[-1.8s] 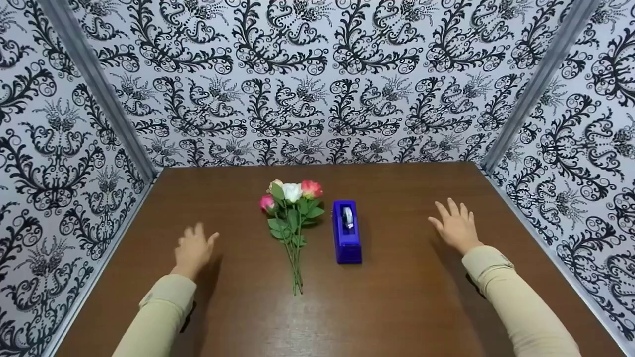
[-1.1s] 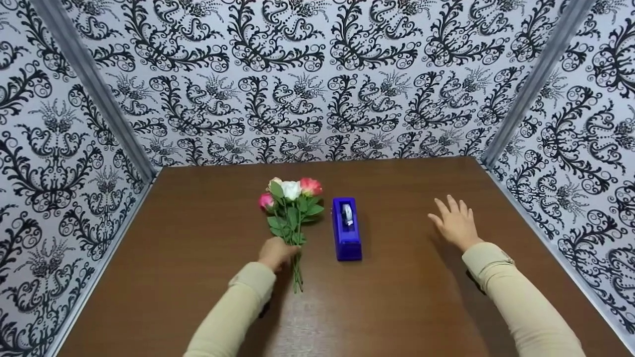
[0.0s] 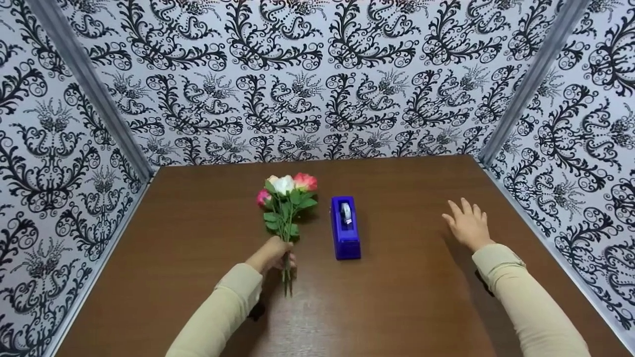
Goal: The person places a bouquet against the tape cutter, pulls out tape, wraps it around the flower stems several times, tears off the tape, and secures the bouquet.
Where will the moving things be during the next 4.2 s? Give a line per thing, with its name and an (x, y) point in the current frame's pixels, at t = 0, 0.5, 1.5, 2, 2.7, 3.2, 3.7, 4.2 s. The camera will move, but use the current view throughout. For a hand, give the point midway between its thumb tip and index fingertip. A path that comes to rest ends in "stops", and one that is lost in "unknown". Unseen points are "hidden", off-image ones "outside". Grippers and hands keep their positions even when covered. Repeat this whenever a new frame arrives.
bouquet of artificial roses: (287, 212) (306, 170) (408, 280) (406, 281) (390, 277) stops
left hand: (296, 252) (300, 221) (355, 285) (354, 286) (341, 237) (347, 242) stops
right hand: (449, 211) (460, 206) (475, 206) (465, 206) (374, 224) (359, 242) stops

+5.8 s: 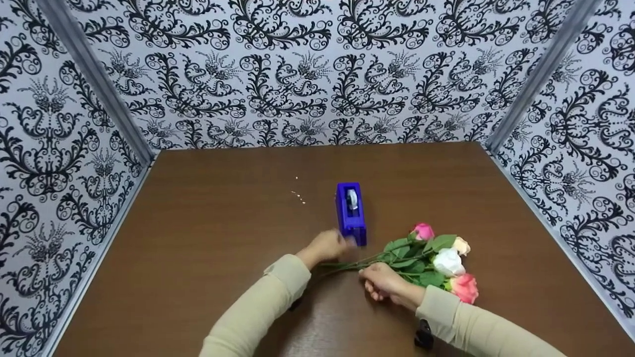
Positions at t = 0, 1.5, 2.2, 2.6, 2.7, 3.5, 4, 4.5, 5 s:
bouquet of artificial roses: (415, 261) (421, 256) (424, 247) (423, 245) (425, 244) (430, 242) (426, 236) (427, 235) (415, 221)
left hand: (350, 255) (359, 275) (366, 274) (371, 270) (372, 270) (365, 269) (363, 268) (362, 266) (363, 261)
right hand: (362, 281) (361, 281) (366, 273) (372, 262) (373, 257) (379, 248) (380, 250) (379, 246) (373, 244)

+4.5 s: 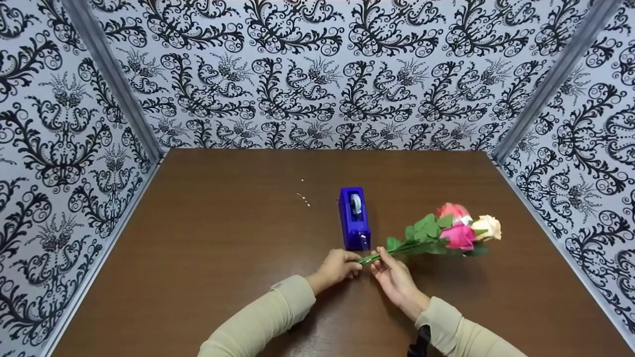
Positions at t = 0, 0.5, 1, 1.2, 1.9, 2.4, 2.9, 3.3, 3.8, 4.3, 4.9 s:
bouquet of artificial roses: (433, 238) (421, 224) (418, 221) (417, 225) (419, 223) (419, 223) (414, 216) (415, 215) (416, 212) (414, 213) (417, 225)
left hand: (365, 270) (365, 265) (362, 262) (360, 262) (359, 258) (359, 255) (360, 254) (360, 252) (357, 248) stops
right hand: (382, 251) (377, 248) (373, 246) (372, 245) (370, 243) (369, 243) (368, 239) (373, 235) (371, 235) (368, 236) (365, 239)

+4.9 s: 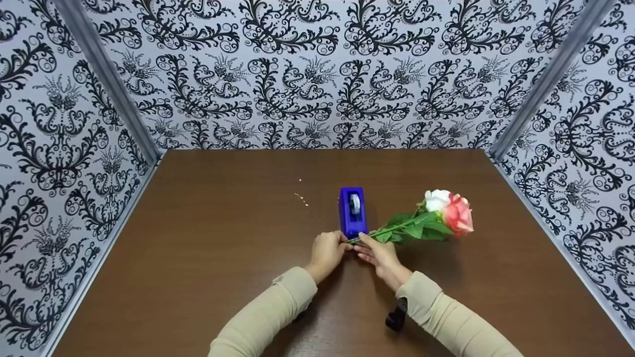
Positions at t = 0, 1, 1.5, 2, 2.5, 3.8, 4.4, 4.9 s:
bouquet of artificial roses: (415, 224) (422, 233) (420, 231) (420, 230) (421, 252) (422, 211) (413, 207) (407, 204)
left hand: (351, 247) (353, 241) (357, 237) (356, 234) (357, 233) (357, 255) (358, 256) (361, 263)
right hand: (363, 238) (364, 241) (363, 243) (363, 243) (363, 254) (366, 239) (367, 244) (368, 245)

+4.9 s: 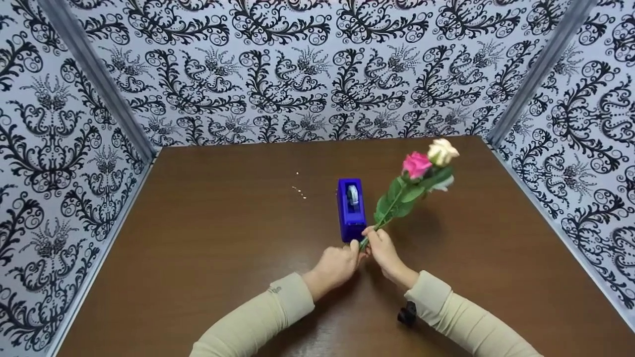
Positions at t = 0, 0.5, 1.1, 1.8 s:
bouquet of artificial roses: (405, 193) (394, 183) (371, 176) hidden
right hand: (367, 236) (366, 234) (356, 229) unknown

